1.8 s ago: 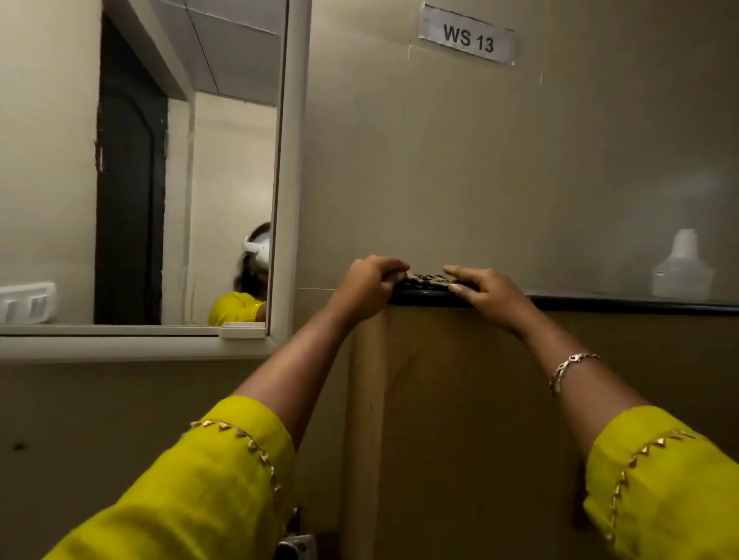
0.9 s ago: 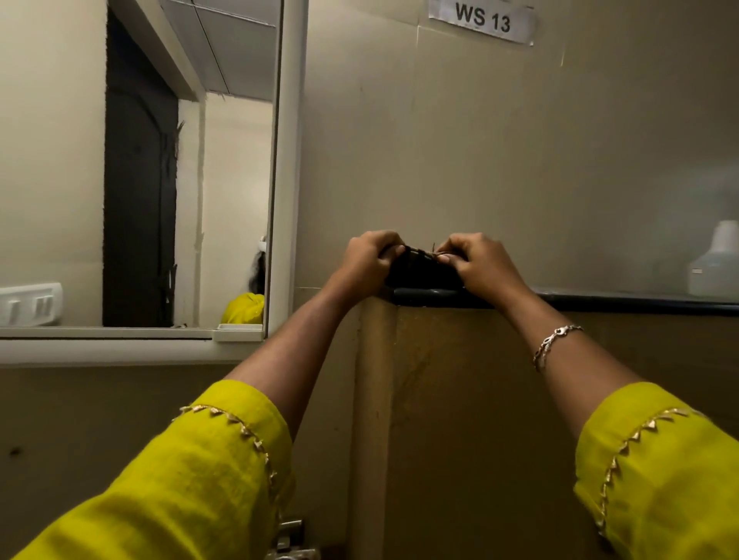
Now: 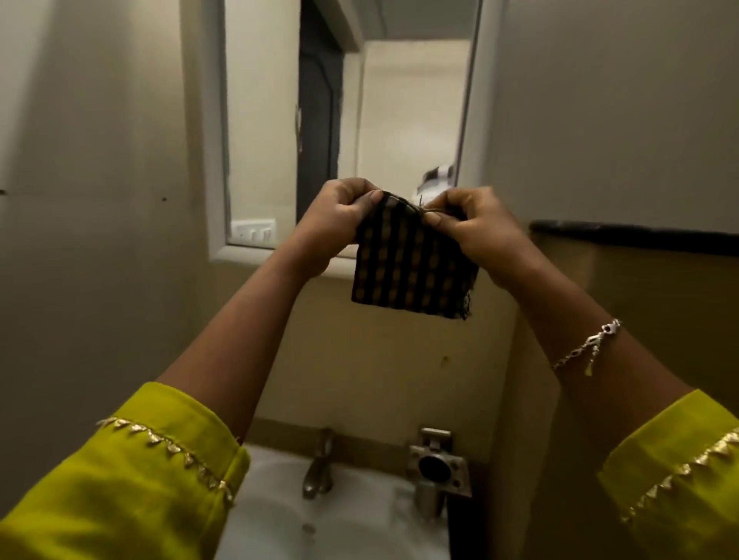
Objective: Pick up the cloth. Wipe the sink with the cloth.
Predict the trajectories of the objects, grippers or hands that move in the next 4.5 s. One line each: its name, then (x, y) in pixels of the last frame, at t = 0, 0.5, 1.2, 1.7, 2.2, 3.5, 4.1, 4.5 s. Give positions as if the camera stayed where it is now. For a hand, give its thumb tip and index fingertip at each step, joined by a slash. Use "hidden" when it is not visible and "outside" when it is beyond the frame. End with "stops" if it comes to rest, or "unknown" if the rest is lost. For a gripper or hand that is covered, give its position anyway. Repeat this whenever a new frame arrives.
black and beige checkered cloth: (413, 259) (309, 408) (259, 502) (273, 463) (282, 482) (271, 463) (227, 459) (266, 463)
left hand: (382, 190)/(391, 205) (306, 326)/(310, 345) (186, 496)/(177, 486) outside/(142, 526) stops
right hand: (419, 210)/(416, 218) (327, 379)/(324, 385) (267, 489)/(263, 485) (278, 491)/(278, 454) (263, 515)/(279, 470) (248, 469)/(268, 465) (199, 477)/(206, 452) (242, 477)/(257, 452)

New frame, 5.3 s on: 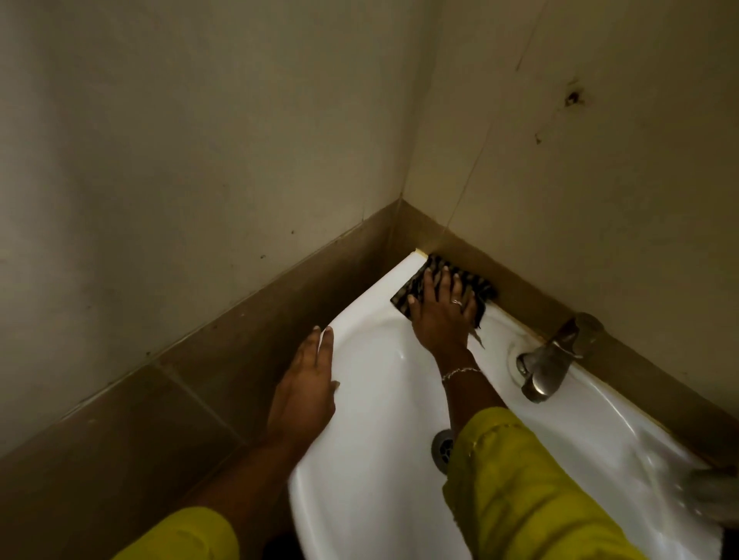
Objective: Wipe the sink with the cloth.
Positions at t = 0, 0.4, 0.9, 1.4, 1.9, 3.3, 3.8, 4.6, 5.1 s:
black and beige checkered cloth: (443, 291) (381, 293) (420, 289) (482, 338) (385, 315) (321, 428) (337, 506) outside outside
left hand: (338, 371)/(324, 316) (340, 372)/(322, 318) (338, 372)/(317, 318) (337, 372)/(317, 319) (337, 370)/(318, 319) (312, 367)/(319, 373) (326, 434)/(288, 374) (318, 436)/(284, 394) (318, 436)/(283, 395)
right hand: (413, 302)/(426, 295) (348, 296)/(353, 272) (388, 295)/(405, 269) (444, 345)/(474, 332) (371, 312)/(372, 288) (276, 426)/(308, 369) outside/(302, 489) outside outside

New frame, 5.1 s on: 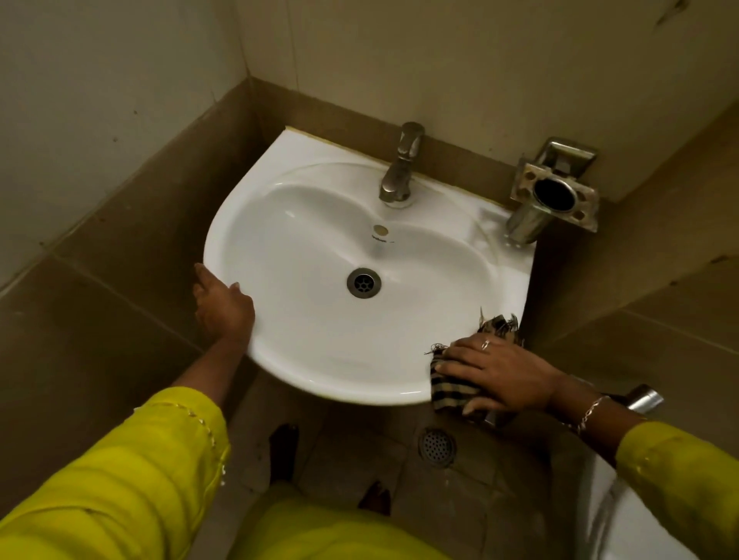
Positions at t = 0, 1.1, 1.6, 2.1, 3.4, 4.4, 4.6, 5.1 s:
black and beige checkered cloth: (473, 372) (496, 321) (498, 259) (480, 231) (351, 185) (237, 250) (240, 260) (269, 306)
left hand: (234, 285)/(194, 264) (234, 285)/(200, 265) (233, 287)/(200, 266) (234, 286)/(199, 265) (229, 280)/(194, 262) (220, 252)/(199, 258) (217, 253)/(199, 260) (210, 262)/(200, 258)
right hand: (453, 394)/(437, 355) (471, 327)/(526, 304) (473, 272)/(504, 242) (448, 223)/(480, 222) (327, 191)/(335, 163) (210, 264)/(215, 228) (204, 259)/(215, 242) (237, 312)/(232, 277)

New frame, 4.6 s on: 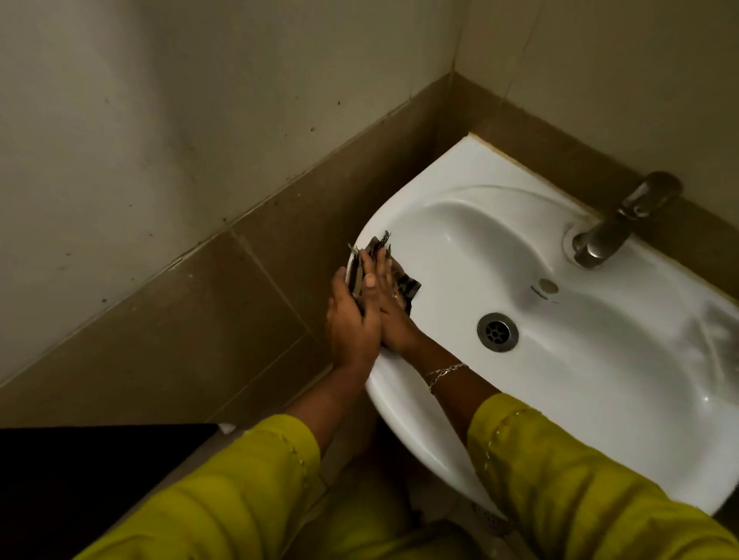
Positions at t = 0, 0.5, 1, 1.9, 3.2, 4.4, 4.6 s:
black and beige checkered cloth: (383, 277) (397, 335) (426, 405) (656, 454) (472, 260) (421, 379) (446, 411)
left hand: (372, 274)/(345, 264) (360, 278)/(346, 262) (368, 303)/(341, 263) (367, 300)/(340, 263) (366, 301)/(340, 262) (378, 280)/(347, 263) (361, 288)/(342, 261)
right hand: (353, 270)/(363, 248) (365, 331)/(369, 291) (389, 426)/(391, 360) (646, 497)/(572, 424) (458, 294)/(451, 253) (389, 379)/(387, 340) (417, 417)/(412, 372)

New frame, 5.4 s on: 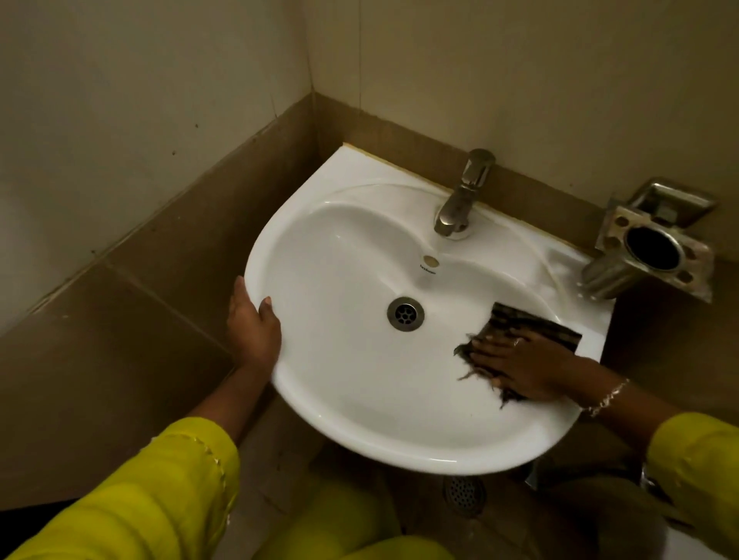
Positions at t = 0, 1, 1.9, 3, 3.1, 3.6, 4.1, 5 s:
black and beige checkered cloth: (520, 349) (394, 264) (311, 322) (486, 357) (489, 339) (408, 273) (335, 297) (440, 391)
right hand: (482, 382)/(466, 354) (385, 283)/(379, 274) (290, 325)/(283, 294) (448, 378)/(436, 350) (452, 350)/(454, 342) (384, 301)/(384, 293) (307, 299)/(299, 270) (418, 410)/(389, 382)

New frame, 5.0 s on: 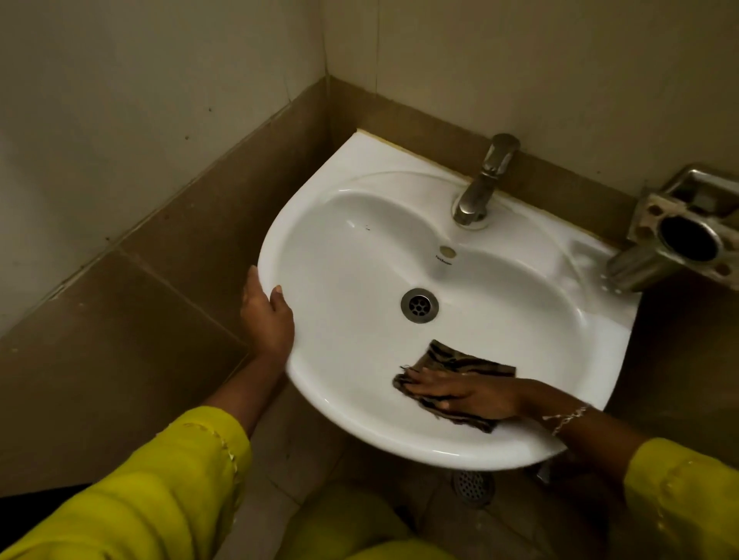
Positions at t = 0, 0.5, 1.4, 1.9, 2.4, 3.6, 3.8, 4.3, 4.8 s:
black and beige checkered cloth: (456, 384) (497, 314) (362, 319) (424, 369) (484, 332) (393, 428) (354, 443) (481, 307) hidden
left hand: (274, 287)/(250, 266) (274, 287)/(249, 266) (274, 287)/(249, 265) (274, 287)/(249, 266) (275, 287)/(248, 265) (273, 287)/(248, 267) (273, 288)/(249, 267) (329, 244)/(313, 203) unknown
right hand: (433, 402)/(403, 374) (459, 323)/(448, 301) (335, 318)/(325, 290) (401, 370)/(384, 348) (449, 336)/(450, 321) (391, 394)/(371, 403) (363, 390)/(334, 408) (639, 235)/(476, 223) unknown

